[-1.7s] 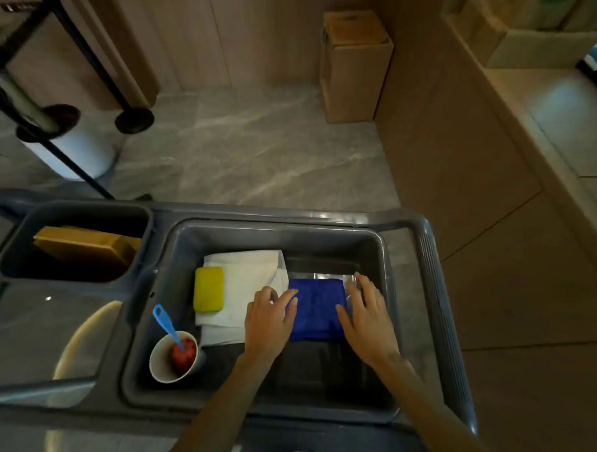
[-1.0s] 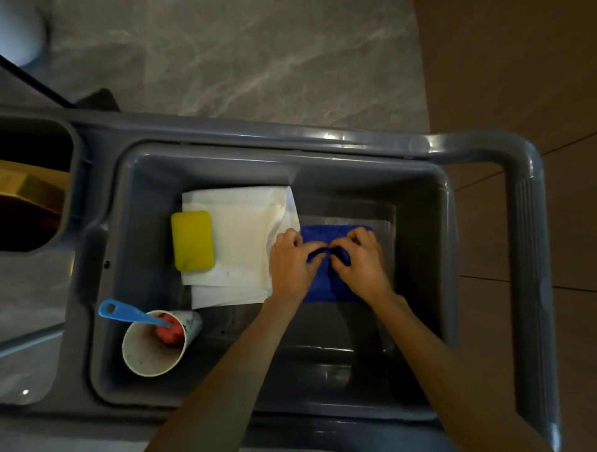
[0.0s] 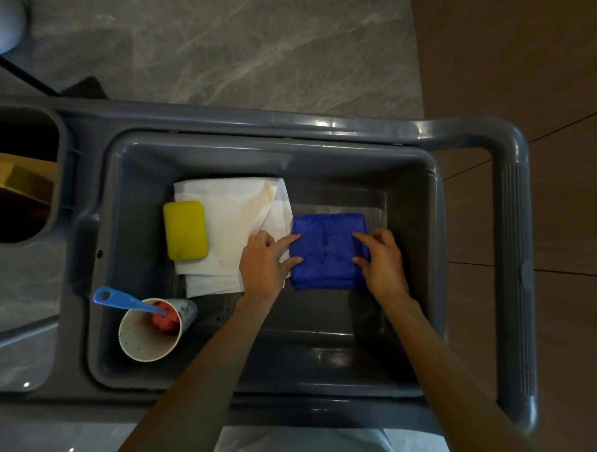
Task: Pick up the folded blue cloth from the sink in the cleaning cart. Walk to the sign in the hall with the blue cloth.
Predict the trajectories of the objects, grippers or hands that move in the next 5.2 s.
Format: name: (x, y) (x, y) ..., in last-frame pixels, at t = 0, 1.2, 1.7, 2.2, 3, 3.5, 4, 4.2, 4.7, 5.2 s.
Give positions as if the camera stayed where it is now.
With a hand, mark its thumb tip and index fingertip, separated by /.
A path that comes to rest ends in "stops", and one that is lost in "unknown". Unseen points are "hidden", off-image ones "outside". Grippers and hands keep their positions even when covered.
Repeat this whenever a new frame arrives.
blue cloth: (327, 252) (329, 241) (339, 220) (357, 183) hidden hidden outside hidden hidden outside
left hand: (299, 255)/(290, 234) (288, 236)/(283, 220) (290, 211)/(290, 196) (285, 155)/(293, 146) unknown
right hand: (359, 255)/(356, 235) (369, 246)/(363, 232) (383, 215)/(380, 203) (417, 166)/(415, 149) unknown

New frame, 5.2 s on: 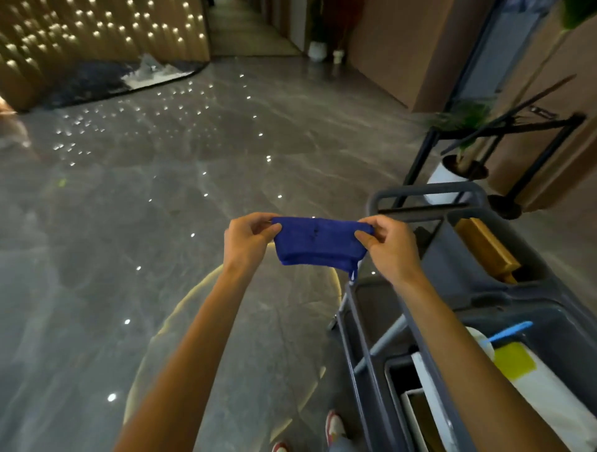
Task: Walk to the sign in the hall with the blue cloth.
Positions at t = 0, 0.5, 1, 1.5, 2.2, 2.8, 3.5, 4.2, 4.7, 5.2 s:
blue cloth: (320, 242) (211, 246) (142, 272) (43, 326) outside outside outside outside outside hidden
left hand: (276, 229)/(281, 219) (160, 251)/(162, 237) (81, 299)/(79, 285) outside outside outside outside outside unknown
right hand: (359, 234)/(356, 227) (245, 225)/(239, 218) (170, 240)/(162, 235) (68, 278)/(54, 278) outside outside outside outside outside unknown

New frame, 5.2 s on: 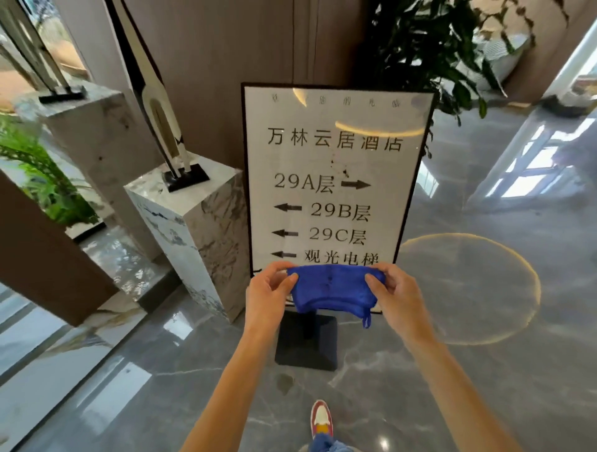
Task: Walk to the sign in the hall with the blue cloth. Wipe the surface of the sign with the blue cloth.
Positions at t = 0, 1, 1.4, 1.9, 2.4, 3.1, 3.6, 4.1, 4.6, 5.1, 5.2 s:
blue cloth: (334, 290) (336, 225) (321, 225) (320, 230) (331, 208) (441, 173) (367, 151) (371, 150) (327, 145) (307, 187) (313, 188)
left hand: (294, 273)/(297, 265) (304, 224)/(310, 207) (295, 221)/(303, 204) (295, 222)/(303, 205) (301, 197)/(309, 182) (246, 147)/(239, 132) (255, 153)/(249, 133) (254, 158)/(253, 138) (250, 162)/(251, 141) (251, 158)/(251, 138) (252, 157)/(251, 137)
right hand: (366, 276)/(364, 270) (356, 217)/(347, 215) (338, 217)/(327, 216) (328, 216)/(318, 219) (346, 192)/(336, 194) (445, 158)/(443, 160) (371, 140)/(381, 135) (369, 139)/(380, 129) (317, 135)/(326, 135) (297, 196)/(299, 175) (303, 192)/(305, 180)

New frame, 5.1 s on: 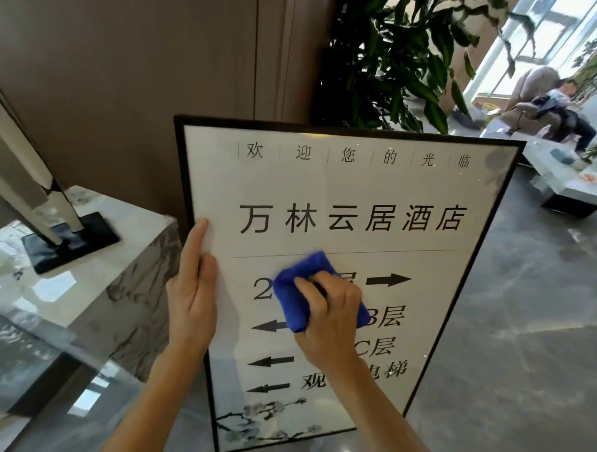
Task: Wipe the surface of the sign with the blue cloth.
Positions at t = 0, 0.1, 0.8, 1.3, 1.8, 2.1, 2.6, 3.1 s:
blue cloth: (311, 291) (317, 286) (422, 257) (291, 309) (347, 318) (433, 299) (390, 304) (251, 334)
left hand: (206, 255)/(204, 220) (208, 253)/(205, 219) (208, 253)/(206, 220) (209, 259)/(203, 225) (210, 255)/(201, 220) (219, 294)/(213, 269) (213, 310)/(211, 284) (212, 316)/(210, 294)
right hand: (292, 301)/(298, 274) (300, 292)/(303, 273) (418, 248)/(431, 234) (274, 308)/(271, 301) (336, 318)/(338, 326) (432, 290)/(442, 281) (393, 287)/(388, 286) (231, 336)/(236, 316)

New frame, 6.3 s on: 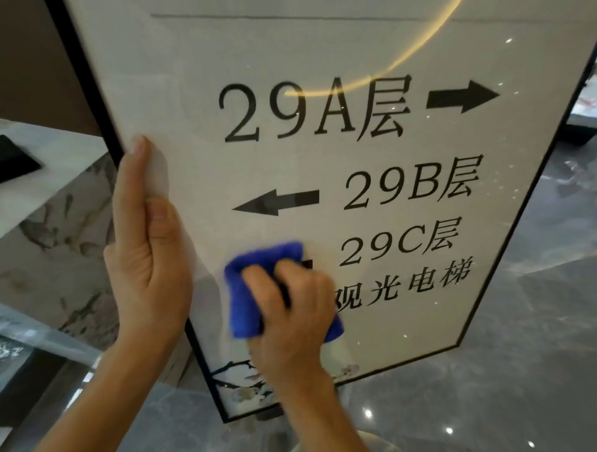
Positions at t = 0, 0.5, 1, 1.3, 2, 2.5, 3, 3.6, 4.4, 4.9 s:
blue cloth: (272, 291) (511, 182) (274, 205) outside outside outside outside outside (560, 30) (220, 191)
left hand: (157, 206)/(136, 155) (153, 201)/(140, 145) (163, 212)/(160, 161) (166, 210)/(158, 152) outside outside outside outside outside outside
right hand: (241, 285)/(243, 264) (516, 154)/(535, 142) (237, 196)/(250, 148) outside outside outside outside outside outside (173, 198)/(187, 147)

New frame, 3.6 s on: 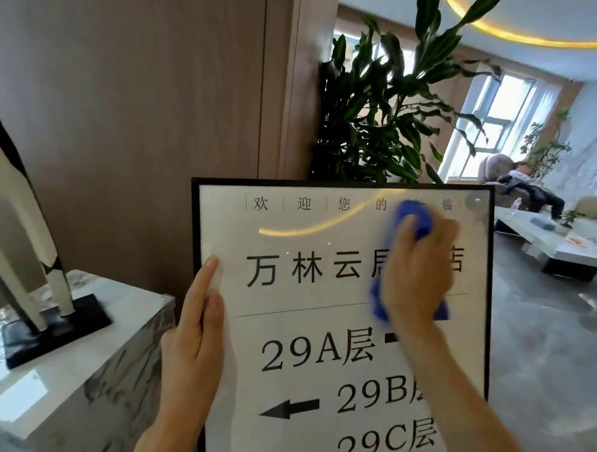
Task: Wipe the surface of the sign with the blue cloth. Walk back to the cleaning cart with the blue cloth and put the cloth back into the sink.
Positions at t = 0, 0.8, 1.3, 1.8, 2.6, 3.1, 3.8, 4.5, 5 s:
blue cloth: (409, 250) (468, 303) (251, 401) (462, 352) (263, 405) outside outside outside outside
left hand: (219, 302)/(214, 265) (220, 299)/(219, 265) (213, 303)/(213, 269) (215, 299)/(213, 265) (210, 301)/(207, 264) (208, 301)/(201, 262) (215, 316)/(204, 267) outside/(263, 451) outside
right hand: (421, 213)/(419, 217) (477, 275)/(480, 269) (218, 404)/(236, 372) (464, 339)/(470, 326) (243, 395)/(251, 374) outside outside outside outside

